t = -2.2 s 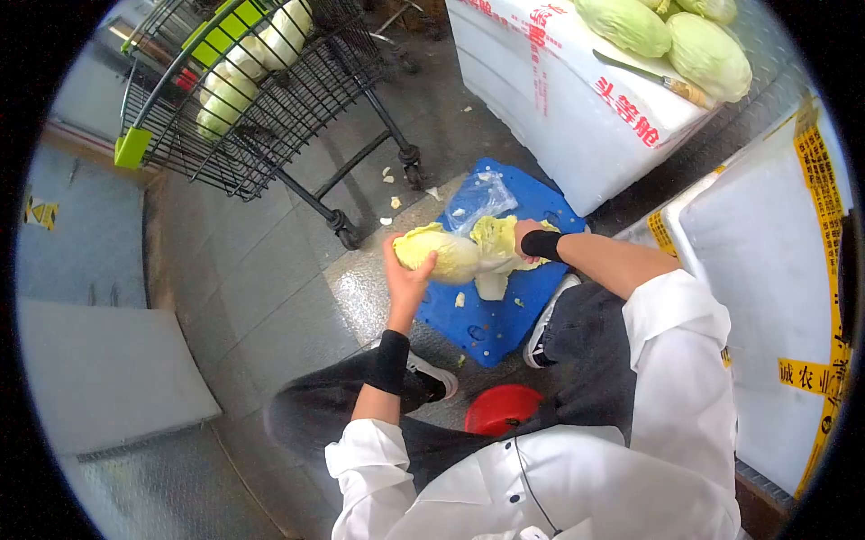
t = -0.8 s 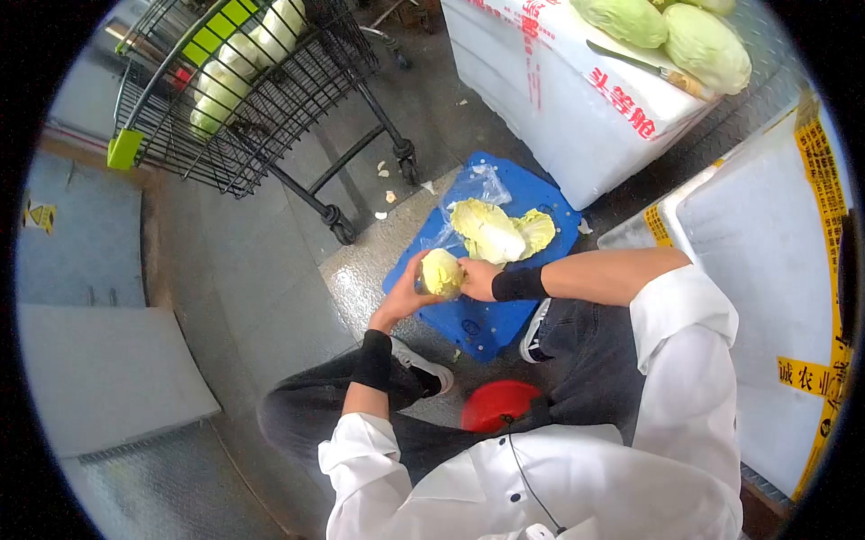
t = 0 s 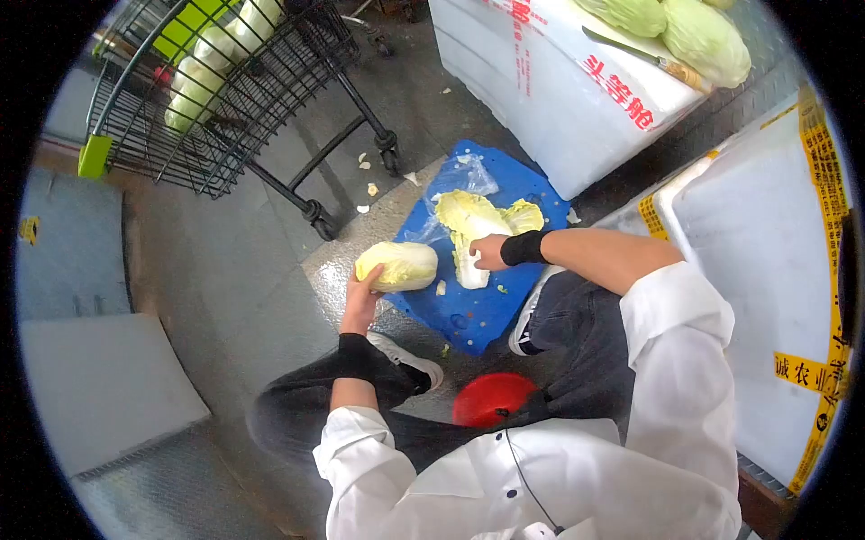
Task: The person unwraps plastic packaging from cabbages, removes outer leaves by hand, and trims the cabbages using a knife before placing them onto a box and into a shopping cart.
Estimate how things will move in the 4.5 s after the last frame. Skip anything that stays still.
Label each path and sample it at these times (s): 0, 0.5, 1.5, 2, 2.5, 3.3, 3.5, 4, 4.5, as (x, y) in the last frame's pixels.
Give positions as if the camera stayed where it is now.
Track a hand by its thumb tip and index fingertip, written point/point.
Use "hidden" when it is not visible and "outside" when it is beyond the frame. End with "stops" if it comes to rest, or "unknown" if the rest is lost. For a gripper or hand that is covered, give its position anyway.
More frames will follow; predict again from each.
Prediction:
pale yellow napa cabbage: (397, 266) (427, 265) (440, 269) (421, 256) (403, 258) (389, 242) (354, 244) (394, 252) (443, 243)
large ruffled cabbage leaf: hidden hidden hidden (449, 262) (465, 273) (436, 232) (481, 226) (450, 227) (450, 227)
left hand: (380, 267)/(375, 258) (430, 263)/(414, 241) (435, 277)/(428, 244) (420, 250)/(387, 233) (393, 253)/(377, 254) (354, 252)/(374, 236) (315, 256)/(340, 228) (347, 250)/(390, 226) (397, 222)/(429, 216)
right hand: (475, 269)/(472, 254) (425, 281)/(402, 230) (464, 255)/(447, 237) (485, 260)/(468, 263) (507, 282)/(497, 291) (509, 214)/(492, 222) (507, 189)/(500, 188) (448, 218)/(441, 204) (429, 246)/(444, 195)

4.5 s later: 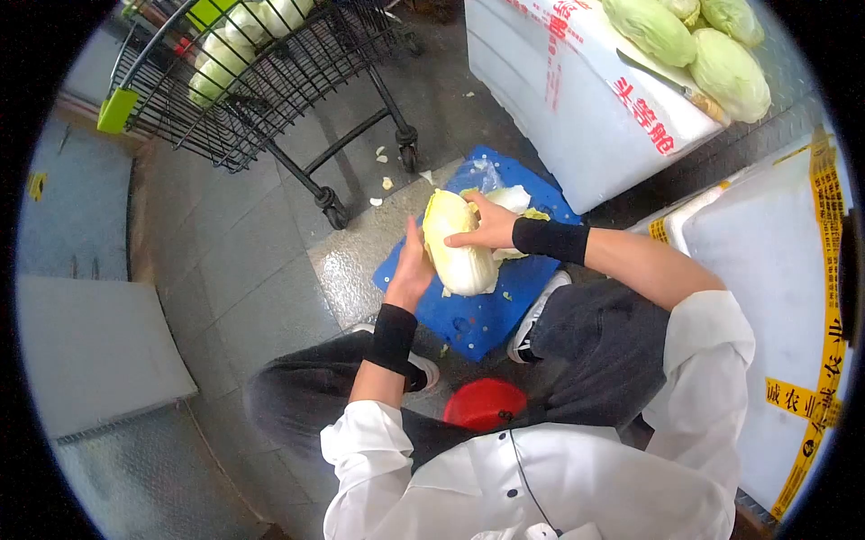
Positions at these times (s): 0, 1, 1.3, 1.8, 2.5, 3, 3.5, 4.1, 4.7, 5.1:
pale yellow napa cabbage: (458, 243) (452, 238) (449, 237) (456, 238) (444, 228) (452, 217) (453, 216) (407, 237) (421, 220) (415, 226)
long yellow-tipped cabbage leaf: hidden hidden hidden hidden hidden hidden (474, 212) (483, 205) (480, 217) (504, 183)
left hand: (415, 217)/(447, 215) (417, 204)/(459, 200) (425, 206)/(453, 203) (434, 211)/(453, 207) (416, 206)/(437, 201) (441, 200)/(430, 194) (441, 200)/(428, 194) (360, 246)/(388, 218) (382, 235)/(413, 198) (386, 226)/(406, 203)
right hand: (446, 244)/(464, 196) (443, 197)/(442, 162) (450, 196)/(448, 170) (469, 171)/(470, 172) (474, 214)/(468, 196) (447, 227)/(458, 170) (480, 201)/(481, 180) (506, 178)/(497, 172) (508, 235)/(495, 218) (532, 163)/(529, 172)

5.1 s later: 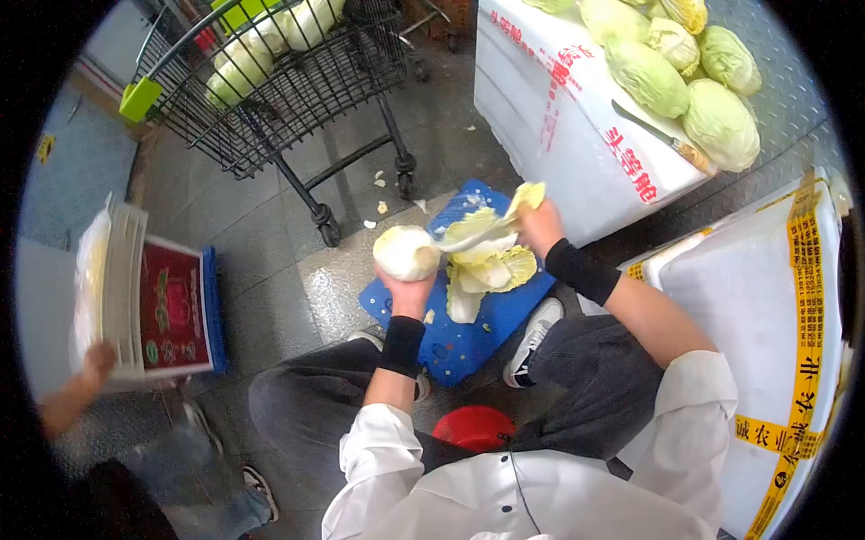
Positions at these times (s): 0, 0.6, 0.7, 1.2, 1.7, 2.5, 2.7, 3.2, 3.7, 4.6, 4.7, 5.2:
pale yellow napa cabbage: (406, 254) (409, 253) (411, 257) (461, 261) (459, 228) (423, 229) (421, 225) (409, 231) (367, 200) (376, 199) (378, 201) (408, 229)
long yellow-tipped cabbage leaf: (492, 223) (474, 259) stops
left hand: (379, 251)/(400, 231) (368, 242)/(417, 222) (376, 245)/(425, 228) (419, 229)/(465, 226) (441, 208)/(451, 203) (392, 193)/(428, 195) (393, 192)/(427, 193) (407, 202)/(404, 197) (332, 172)/(378, 168) (341, 188)/(358, 160) (363, 204)/(353, 161) (426, 252)/(393, 180)
right hand: (521, 204)/(517, 213) (483, 258)/(474, 235) (470, 241)/(467, 225) (459, 250)/(471, 219) (466, 211)/(469, 177) (464, 181)/(453, 177) (457, 176)/(450, 175) (448, 192)/(447, 174) (399, 230)/(393, 219) (403, 274)/(417, 189) (409, 272)/(416, 190) (424, 223)/(419, 173)

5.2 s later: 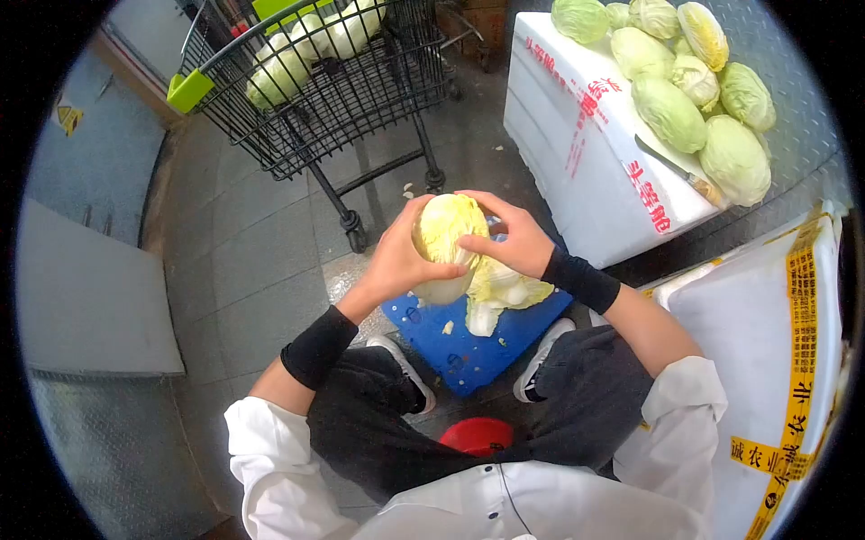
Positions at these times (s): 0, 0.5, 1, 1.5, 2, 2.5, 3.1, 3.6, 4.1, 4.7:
pale yellow napa cabbage: (449, 246) (404, 214) (374, 207) (396, 224) (430, 241) (473, 276) (460, 300) (451, 292) (478, 296) (465, 309)
knife with wooden handle: (684, 174) (684, 174) (684, 174) (684, 174) (684, 174) (684, 174) (684, 174) (682, 173) (665, 166) (499, 299)
yellow and white cabbage leaf: hidden (481, 241) (486, 276) (491, 272) stops
left hand: (464, 269)/(436, 200) (418, 209)/(378, 178) (331, 197)/(363, 178) (358, 191)/(393, 190) (414, 215)/(408, 223) (458, 310)/(455, 232) (473, 320)/(466, 275) (469, 314)/(458, 266) (487, 308)/(472, 275) (469, 326)/(451, 289)
right hand: (464, 242)/(461, 196) (500, 238)/(497, 214) (510, 266)/(498, 259) (513, 265)/(508, 234) (448, 281)/(467, 216) (492, 293)/(481, 249) (670, 172)/(666, 153) (693, 189)/(698, 177) (675, 180)/(681, 172) (505, 314)/(512, 308)

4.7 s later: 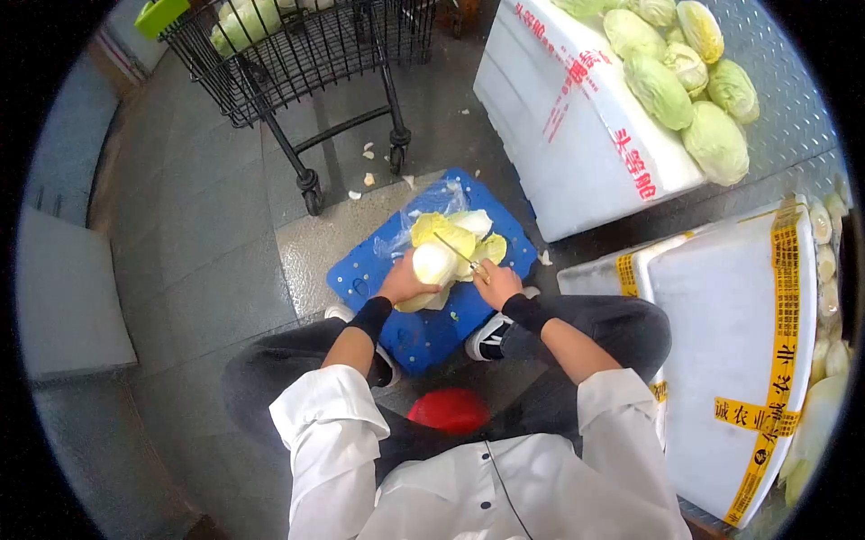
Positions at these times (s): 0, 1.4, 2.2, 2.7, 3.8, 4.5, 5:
pale yellow napa cabbage: (431, 273) (445, 274) (439, 255) (440, 259) (451, 272) (453, 269) (442, 268)
knife with wooden handle: (468, 262) (472, 267) (471, 243) (469, 256) (477, 275) (475, 271) (490, 246)
left hand: (437, 290)/(416, 252) (448, 297)/(431, 252) (454, 271)/(430, 233) (445, 282)/(425, 239) (456, 291)/(437, 254) (459, 291)/(438, 250) (452, 282)/(437, 244)
right hand: (476, 277)/(483, 271) (481, 277)/(487, 280) (476, 260)/(481, 263) (475, 270)/(480, 274) (484, 295)/(495, 289) (480, 287)/(488, 290) (503, 255)/(509, 258)

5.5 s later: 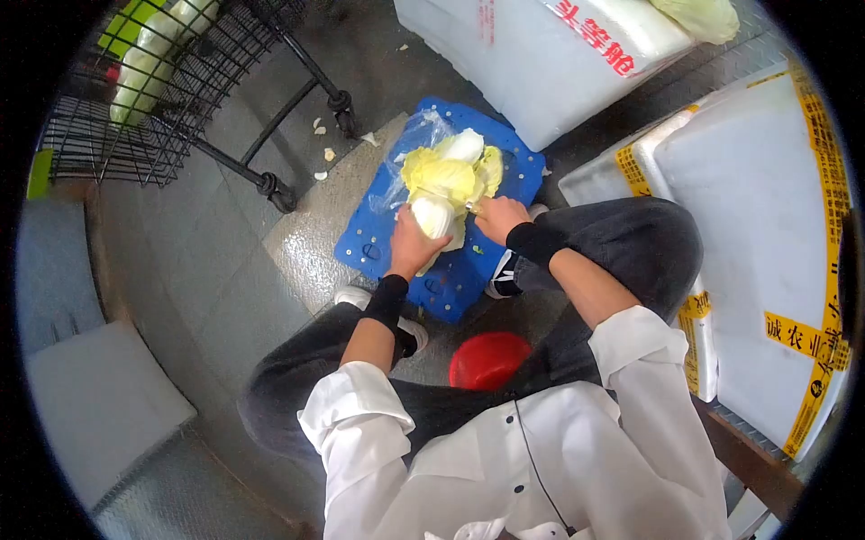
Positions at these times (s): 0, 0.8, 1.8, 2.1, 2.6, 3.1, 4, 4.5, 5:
pale yellow napa cabbage: (431, 223) (429, 221) (431, 202) (433, 215) (437, 220) (434, 220) (436, 220) (427, 221) (405, 199)
knife with wooden handle: (465, 204) (465, 207) (466, 195) (468, 202) (467, 212) (467, 216) (467, 215) (466, 210) (476, 145)
left hand: (448, 239)/(409, 206) (447, 236)/(409, 204) (447, 221)/(409, 188) (453, 228)/(411, 200) (454, 237)/(414, 206) (453, 238)/(412, 207) (454, 237)/(414, 206) (446, 234)/(409, 203) (428, 209)/(394, 160)
right hand: (479, 219)/(488, 213) (479, 222)/(486, 214) (471, 211)/(480, 209) (474, 216)/(484, 214) (477, 230)/(488, 222) (477, 232)/(488, 225) (477, 229)/(487, 227) (474, 226)/(484, 226) (489, 167)/(503, 156)

